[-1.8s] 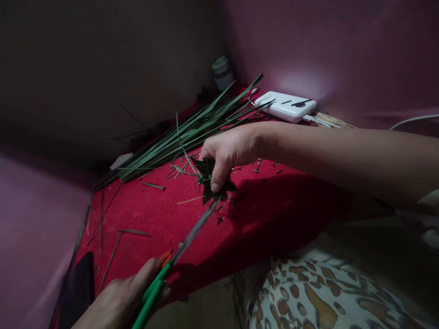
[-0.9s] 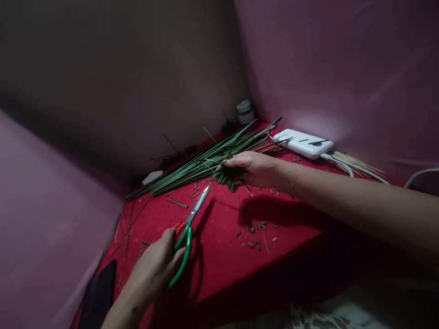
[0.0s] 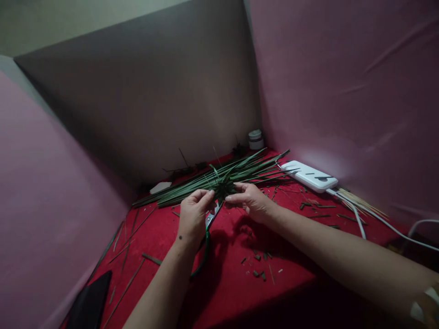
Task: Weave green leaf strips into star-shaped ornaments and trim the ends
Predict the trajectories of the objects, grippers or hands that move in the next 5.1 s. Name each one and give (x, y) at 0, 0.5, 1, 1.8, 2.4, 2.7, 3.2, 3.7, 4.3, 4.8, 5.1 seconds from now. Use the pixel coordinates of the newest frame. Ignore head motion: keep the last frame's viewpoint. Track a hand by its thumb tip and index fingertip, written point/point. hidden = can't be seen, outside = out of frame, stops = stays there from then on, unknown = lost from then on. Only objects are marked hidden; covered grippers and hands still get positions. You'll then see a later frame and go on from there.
woven green leaf star ornament: (222, 187) (222, 190) (220, 190) (218, 191) (221, 193) (219, 192) (230, 201) (229, 213) (225, 204) (228, 208) (227, 207)
left hand: (215, 191)/(214, 200) (217, 197)/(213, 208) (216, 197)/(212, 208) (213, 195)/(210, 202) (219, 200)/(219, 198) (220, 201)/(220, 199) (210, 199)/(212, 199) (223, 212)/(227, 201) (217, 205)/(219, 210) (217, 207)/(219, 212) (219, 208)/(221, 215)
right hand: (225, 201)/(223, 191) (221, 201)/(220, 197) (219, 202)/(220, 200) (224, 185)/(232, 192) (226, 190)/(233, 200) (224, 195)/(229, 202) (232, 198)/(227, 198) (233, 211)/(228, 210) (227, 207)/(224, 196) (225, 209)/(220, 200) (224, 208)/(220, 202)

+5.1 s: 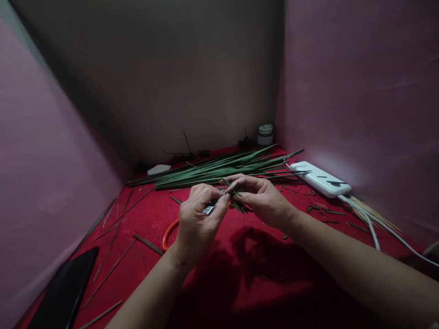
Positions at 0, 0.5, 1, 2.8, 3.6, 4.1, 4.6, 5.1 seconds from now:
scissors with green and orange handles: (192, 228) (192, 228) (192, 228) hidden (225, 251) (225, 253) (178, 219) (197, 173)
woven green leaf star ornament: (236, 197) (237, 198) (239, 197) (268, 191) (260, 204) (258, 204) (243, 191) (229, 184)
right hand: (234, 197)/(230, 191) (234, 197)/(231, 194) (234, 197)/(231, 193) (272, 185)/(267, 173) (263, 200)/(258, 186) (260, 202)/(256, 188) (246, 187)/(250, 173) (234, 179)/(240, 169)

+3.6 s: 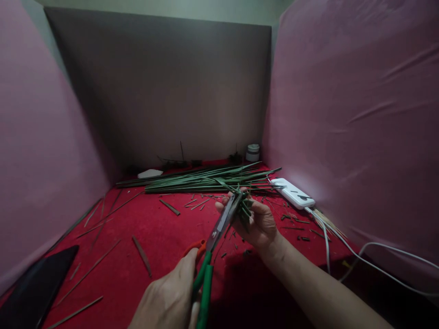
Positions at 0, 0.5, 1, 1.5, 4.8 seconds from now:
scissors with green and orange handles: (209, 249) (210, 250) (172, 216) (194, 178) (187, 201)
woven green leaf star ornament: (242, 206) (240, 205) (230, 196) (218, 190) (239, 182)
left hand: (190, 293)/(205, 258) (199, 288)/(213, 276) (194, 234)/(186, 229) (215, 191)/(207, 187) (186, 214)/(184, 212)
right hand: (244, 202)/(242, 191) (242, 204)/(240, 193) (232, 192)/(236, 181) (223, 185)/(228, 179) (241, 183)/(247, 187)

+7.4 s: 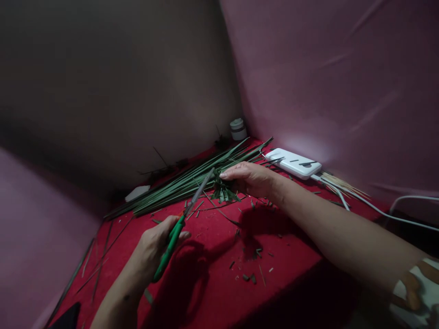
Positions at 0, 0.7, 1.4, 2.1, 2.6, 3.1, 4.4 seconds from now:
scissors with green and orange handles: (182, 219) (178, 208) (200, 195) (178, 196) (191, 196) (182, 192) (188, 196)
woven green leaf star ornament: (222, 186) (222, 174) (223, 174) (209, 180) (212, 183) (214, 182) (210, 183)
left hand: (188, 234)/(182, 234) (190, 223)/(182, 223) (227, 203)/(218, 199) (208, 204)/(199, 198) (209, 207)/(200, 203) (199, 202)/(192, 201) (200, 209)/(190, 200)
right hand: (220, 178)/(221, 183) (225, 174)/(229, 172) (222, 182)/(232, 174) (221, 188)/(222, 179) (205, 203)/(210, 207) (210, 206)/(212, 202) (214, 193)/(207, 187)

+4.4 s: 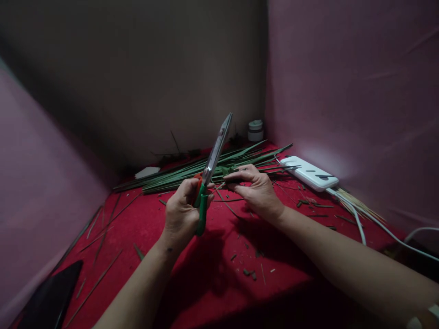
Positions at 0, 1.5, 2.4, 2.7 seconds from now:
scissors with green and orange handles: (205, 181) (205, 186) (200, 189) (197, 190)
woven green leaf star ornament: (228, 174) (248, 164) (243, 169) (244, 170)
left hand: (215, 196)/(207, 186) (199, 200)/(199, 189) (191, 202)/(193, 193) (191, 203)/(191, 194)
right hand: (228, 184)/(224, 177) (245, 165)/(249, 151) (243, 170)/(243, 157) (244, 171)/(242, 157)

